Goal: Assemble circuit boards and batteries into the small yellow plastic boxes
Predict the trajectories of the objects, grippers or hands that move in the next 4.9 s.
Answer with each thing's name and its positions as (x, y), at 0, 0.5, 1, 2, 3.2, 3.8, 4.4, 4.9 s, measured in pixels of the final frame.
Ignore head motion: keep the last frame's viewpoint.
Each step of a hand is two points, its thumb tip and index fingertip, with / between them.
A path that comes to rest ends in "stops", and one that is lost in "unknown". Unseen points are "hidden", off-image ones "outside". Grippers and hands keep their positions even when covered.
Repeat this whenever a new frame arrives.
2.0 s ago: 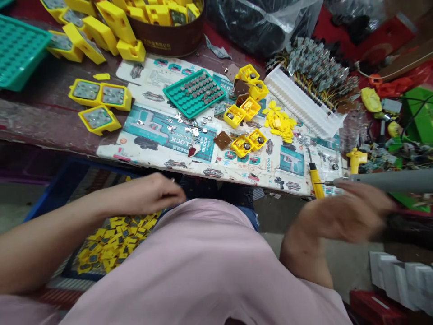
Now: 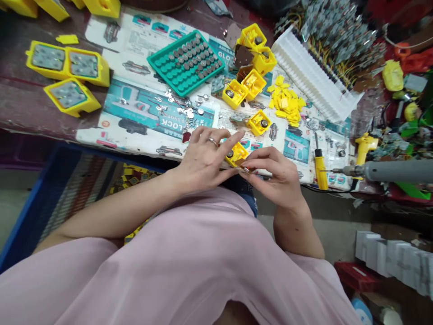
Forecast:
small yellow plastic box: (236, 154) (233, 152) (226, 153) (222, 150) (225, 149) stops
small brown and gray circuit board: (245, 168) (254, 154) (243, 158) (235, 153) (229, 158) (235, 154) (229, 148) (230, 148)
left hand: (237, 168)/(242, 130) (234, 167)/(247, 133) (226, 169)/(246, 135) (212, 156)/(226, 155) (215, 162)/(221, 155) (215, 162)/(221, 159) (216, 162)/(223, 155) (218, 161)/(223, 154)
right hand: (243, 173)/(240, 168) (256, 158)/(258, 142) (246, 161)/(244, 151) (240, 153)/(237, 147) (236, 171)/(230, 167) (239, 160)/(234, 153) (232, 144)/(232, 144) (234, 141)/(231, 135)

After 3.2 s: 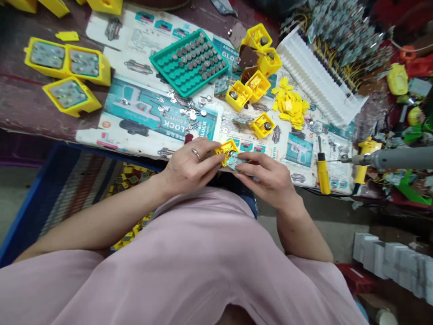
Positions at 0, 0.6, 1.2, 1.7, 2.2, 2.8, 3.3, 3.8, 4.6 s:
small brown and gray circuit board: (233, 162) (239, 158) (234, 151) (234, 152) (230, 158) (233, 160) (225, 156) (230, 154) (227, 156)
right hand: (239, 175)/(234, 170) (243, 164)/(238, 156) (236, 147)/(236, 147) (238, 145)/(235, 137) (243, 164)/(234, 162) (245, 169)/(235, 167) (224, 173)/(218, 152) (232, 163)/(223, 150) (227, 150)/(230, 148)

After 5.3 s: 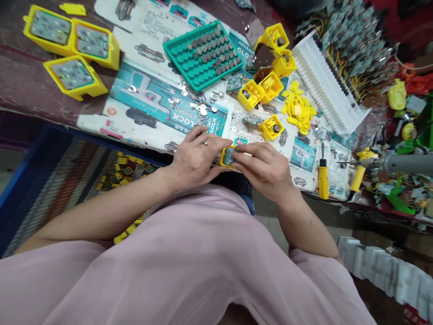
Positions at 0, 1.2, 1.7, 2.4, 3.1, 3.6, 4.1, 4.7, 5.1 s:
gray electric screwdriver: (406, 164) outside outside outside outside hidden hidden hidden hidden
small yellow plastic box: (229, 157) (239, 157) (252, 157) (261, 153) (266, 155) (257, 152) (257, 151) (264, 155) (268, 156)
small brown and gray circuit board: (229, 157) (240, 157) (253, 157) (262, 153) (267, 155) (258, 152) (257, 150) (265, 152) (269, 156)
left hand: (232, 167)/(233, 144) (224, 163)/(228, 157) (230, 162)/(236, 160) (237, 160)/(245, 155) (244, 160)/(251, 156) (249, 163)/(251, 152) (208, 119)/(200, 121) (249, 155)/(266, 144) (253, 157)/(278, 143)
right hand: (235, 165)/(231, 158) (391, 189)/(379, 152) (397, 237)/(409, 192) (426, 173)/(407, 134) outside/(360, 111) unknown

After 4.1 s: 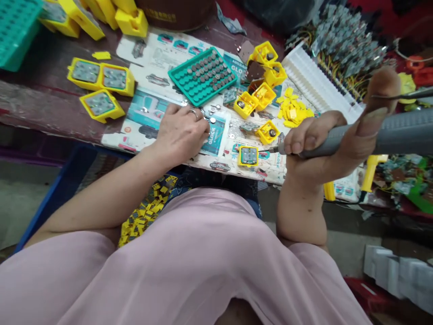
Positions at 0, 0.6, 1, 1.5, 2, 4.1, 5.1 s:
gray electric screwdriver: (372, 137) (388, 154) (397, 158) (391, 146) (386, 135) hidden outside
small yellow plastic box: (248, 156) (255, 160) (258, 160) (252, 158) (254, 158) (190, 137) (162, 122)
small brown and gray circuit board: (248, 155) (255, 156) (258, 159) (252, 158) (255, 159) hidden hidden
left hand: (208, 130)/(201, 132) (246, 160)/(259, 149) (249, 162)/(269, 147) (246, 169)/(251, 153) (242, 163)/(252, 160) (192, 124)/(201, 120) (173, 115)/(178, 107)
right hand: (371, 118)/(387, 86) (380, 130)/(379, 81) (375, 148)/(381, 70) unknown

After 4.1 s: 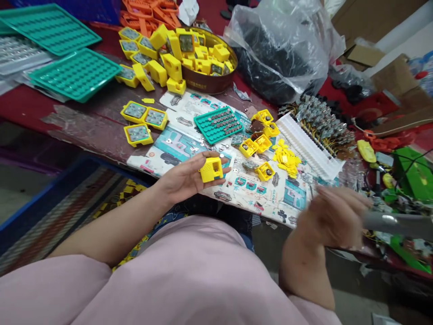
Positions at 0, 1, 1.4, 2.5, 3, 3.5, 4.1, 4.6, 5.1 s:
gray electric screwdriver: (396, 223) (376, 216) stops
small yellow plastic box: (212, 170) (195, 156) (196, 161) (196, 159) (196, 162) (186, 162) (194, 158) (219, 173) (229, 182)
silver button battery: hidden hidden hidden hidden hidden hidden (224, 143) (228, 173) hidden
left hand: (213, 160)/(217, 156) (196, 150)/(200, 144) (204, 158)/(205, 150) (204, 161)/(202, 149) (205, 162)/(202, 154) (194, 162)/(192, 155) (203, 159)/(200, 150) (228, 179)/(225, 164) (238, 188)/(235, 176)
right hand: (286, 179)/(285, 173) (208, 149)/(205, 150) (208, 164)/(203, 162) (205, 160)/(201, 159) (214, 140)/(213, 138) (219, 127)/(217, 127) (223, 145)/(225, 142) (232, 176)/(229, 175) (242, 185)/(234, 182)

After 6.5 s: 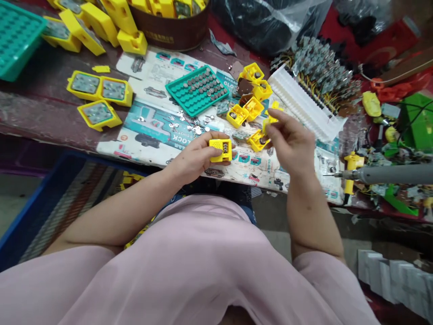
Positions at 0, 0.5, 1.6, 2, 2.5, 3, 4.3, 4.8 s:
small yellow plastic box: (221, 151) (228, 155) (229, 159) (230, 166) (225, 166) (232, 166) (229, 169) (230, 170)
flat yellow battery cover: (266, 125) (238, 165) (235, 154) (237, 162) (232, 162) (238, 162) (235, 166) (236, 166)
left hand: (227, 154)/(226, 139) (235, 152)/(234, 144) (240, 150)/(235, 148) (236, 158)/(239, 155) (236, 158)/(235, 156) (242, 159)/(239, 156) (239, 167)/(236, 156) (235, 163)/(237, 157)
right hand: (265, 129)/(261, 117) (242, 169)/(233, 160) (235, 168)/(232, 166) (232, 170)/(236, 145) (228, 168)/(227, 152) (234, 167)/(232, 150) (239, 177)/(233, 176) (237, 176)/(236, 172)

